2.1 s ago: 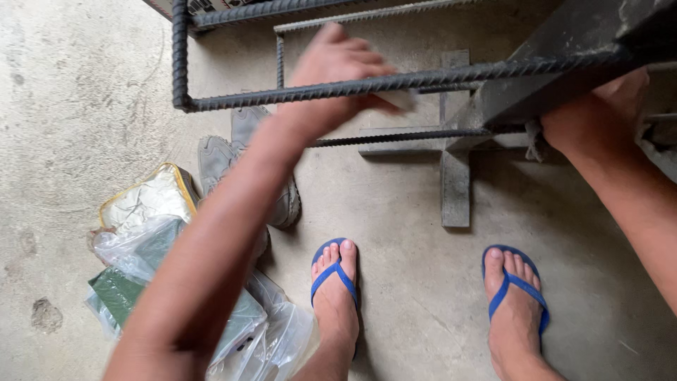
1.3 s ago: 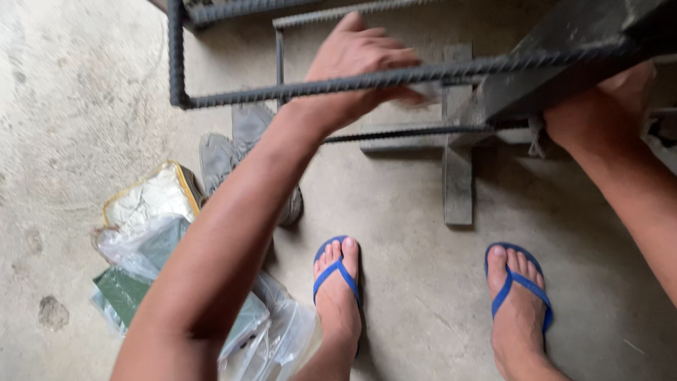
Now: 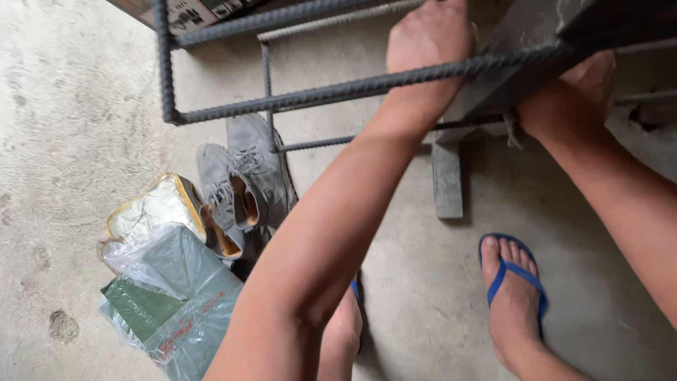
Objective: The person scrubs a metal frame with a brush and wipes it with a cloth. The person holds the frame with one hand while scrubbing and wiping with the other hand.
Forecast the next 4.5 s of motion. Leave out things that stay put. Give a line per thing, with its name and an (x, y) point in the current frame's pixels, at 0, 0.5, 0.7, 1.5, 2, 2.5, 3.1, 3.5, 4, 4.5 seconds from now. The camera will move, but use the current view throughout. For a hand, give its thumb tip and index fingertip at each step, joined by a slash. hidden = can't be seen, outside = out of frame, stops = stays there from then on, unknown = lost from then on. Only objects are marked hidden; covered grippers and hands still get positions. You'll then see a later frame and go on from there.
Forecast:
white scrub brush: hidden (449, 65) (485, 36) (422, 33) (387, 74) (355, 110) (347, 116) (348, 119) (307, 65) (305, 110)
gray cloth: (512, 129) (519, 137) (520, 132) (527, 132) (507, 140) (520, 139) (523, 139) (525, 137) (520, 139) (504, 147)
left hand: (456, 37)/(455, 36) (444, 61)/(423, 59) (456, 36)/(450, 30) (424, 27)/(410, 45) (384, 68)/(368, 80) (348, 105)/(336, 116) (340, 117)/(326, 137) (347, 111)/(333, 126) (306, 53)/(291, 69) (304, 99)/(285, 101)
right hand: (526, 64)/(561, 57) (521, 68)/(541, 59) (529, 64)/(536, 71) (540, 58)/(547, 60) (525, 64)/(537, 57) (535, 71)/(542, 80) (543, 80)/(550, 84) (532, 70)/(544, 63) (526, 73)/(544, 68) (511, 77)/(521, 61)

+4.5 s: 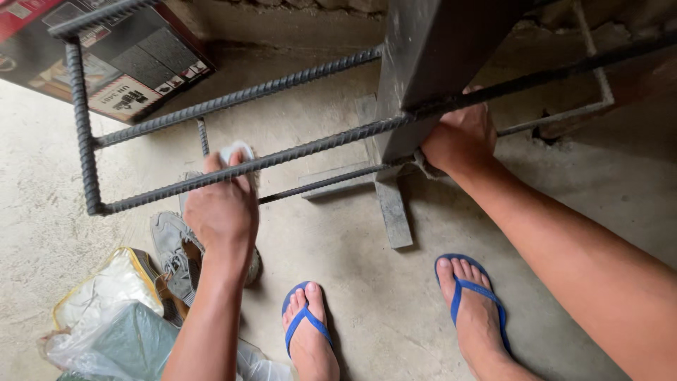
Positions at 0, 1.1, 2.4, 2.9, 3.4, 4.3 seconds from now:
white scrub brush: (239, 159) (271, 186) (295, 120) (219, 102) (267, 142) (205, 83)
gray cloth: (425, 164) (437, 160) (432, 156) (435, 162) (439, 161) (430, 160)
left hand: (236, 150)/(219, 153) (264, 172)/(252, 194) (298, 134)/(282, 140) (220, 103)/(208, 110) (257, 135)/(247, 154) (224, 91)/(208, 75)
right hand: (416, 104)/(422, 90) (430, 105)/(435, 88) (425, 103)/(441, 79) (426, 102)/(437, 83) (425, 102)/(442, 73) (425, 104)/(444, 78)

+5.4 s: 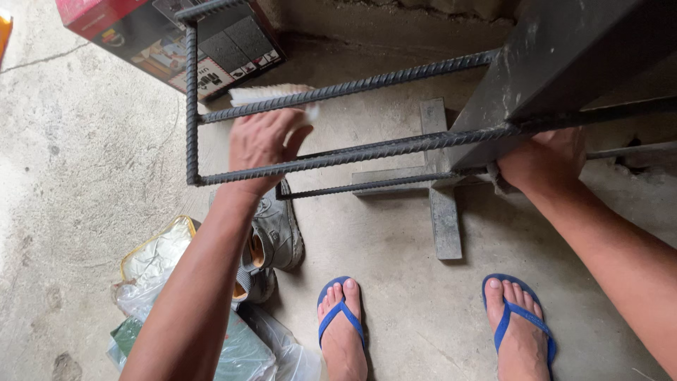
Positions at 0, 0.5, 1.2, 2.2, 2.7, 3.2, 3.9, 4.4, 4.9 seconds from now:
white scrub brush: (273, 98) (311, 102) (290, 91) hidden hidden (449, 38) (314, 47) (218, 97) (179, 141)
gray cloth: (497, 179) (505, 177) (490, 170) (499, 177) (504, 178) (505, 174) (503, 173) (506, 178) (524, 164)
left hand: (313, 126)/(304, 120) (348, 122)/(340, 112) (338, 118)/(323, 111) (372, 40)/(346, 47) (409, 41)/(383, 51) (441, 41)/(422, 47) (319, 37)/(292, 39) (223, 103)/(219, 99) (193, 141)/(167, 146)
right hand: (496, 116)/(521, 93) (504, 110)/(537, 79) (488, 115)/(534, 83) (500, 117)/(518, 98) (499, 119)/(514, 100) (502, 112)/(517, 99) (499, 122)/(522, 95) (503, 114)/(527, 89) (569, 117)/(588, 111)

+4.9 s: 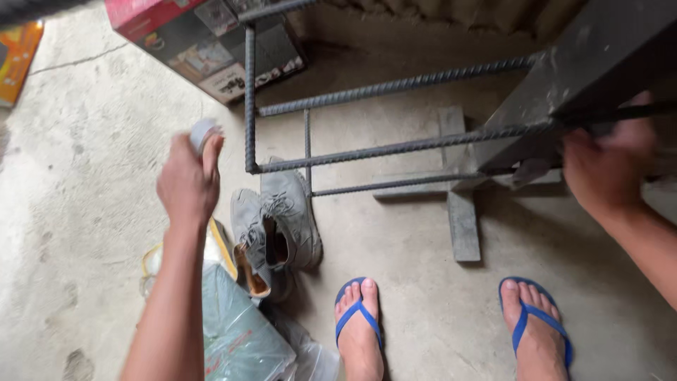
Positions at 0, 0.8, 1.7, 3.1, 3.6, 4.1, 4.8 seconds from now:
white scrub brush: (205, 137) (271, 198) (356, 114) (347, 127) (301, 119) (335, 116) (310, 87)
gray cloth: (532, 169) (313, 260) (336, 184) (334, 186) (349, 234) (351, 226) (336, 142)
left hand: (219, 137)/(193, 141) (290, 243)/(295, 189) (340, 180)/(323, 174) (341, 178)/(322, 167) (329, 175)/(316, 167) (331, 177)/(315, 171) (336, 148)/(320, 142)
right hand: (575, 126)/(592, 121) (337, 197)/(332, 183) (357, 104)/(356, 100) (358, 112)/(355, 119) (294, 145)/(293, 130) (284, 123)/(289, 127) (295, 66)/(300, 60)

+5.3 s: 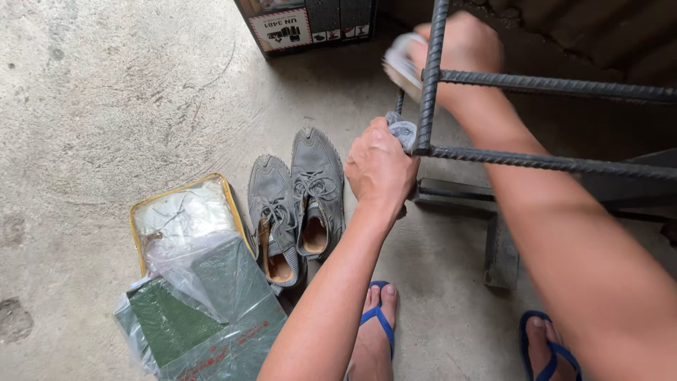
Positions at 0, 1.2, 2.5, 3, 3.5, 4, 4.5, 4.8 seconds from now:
white scrub brush: (404, 64) (448, 54) (564, 104) (509, 191) outside (518, 81) (545, 58) (628, 94)
gray cloth: (402, 133) (394, 124) (387, 125) (392, 132) (497, 160) (490, 161) (503, 152) (496, 156)
left hand: (412, 136)/(388, 133) (414, 148)/(389, 127) (404, 135)/(388, 138) (401, 132)/(387, 133) (483, 151)/(479, 127) (518, 162)/(489, 143) (512, 157)/(489, 144) (511, 161)/(482, 145)
right hand: (413, 40)/(415, 44) (444, 17)/(449, 24) (591, 85)/(600, 83) (538, 179)/(540, 170) outside/(668, 136) (537, 66)/(526, 63) (538, 27)/(540, 52) (646, 74)/(642, 73)

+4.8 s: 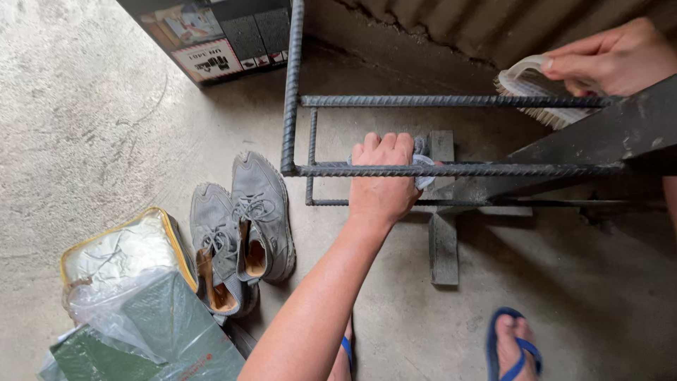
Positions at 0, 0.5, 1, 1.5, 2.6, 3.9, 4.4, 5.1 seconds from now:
white scrub brush: (537, 93) (560, 100) (571, 103) (541, 93) (370, 114) (292, 84) (420, 155) (390, 123)
gray cloth: (422, 164) (422, 171) (427, 167) (426, 162) (354, 204) (351, 204) (355, 208) (347, 197)
left hand: (436, 167)/(408, 155) (422, 172)/(407, 159) (415, 174)/(409, 154) (414, 174)/(410, 152) (339, 166)/(320, 144) (337, 170)/(321, 146) (336, 170)/(320, 148) (341, 165)/(329, 163)
right hand: (547, 75)/(546, 73) (573, 82)/(572, 75) (577, 78)/(576, 74) (526, 70)/(522, 74) (340, 144)/(345, 142) (293, 98)/(304, 89) (428, 139)/(427, 137) (409, 134)/(407, 125)

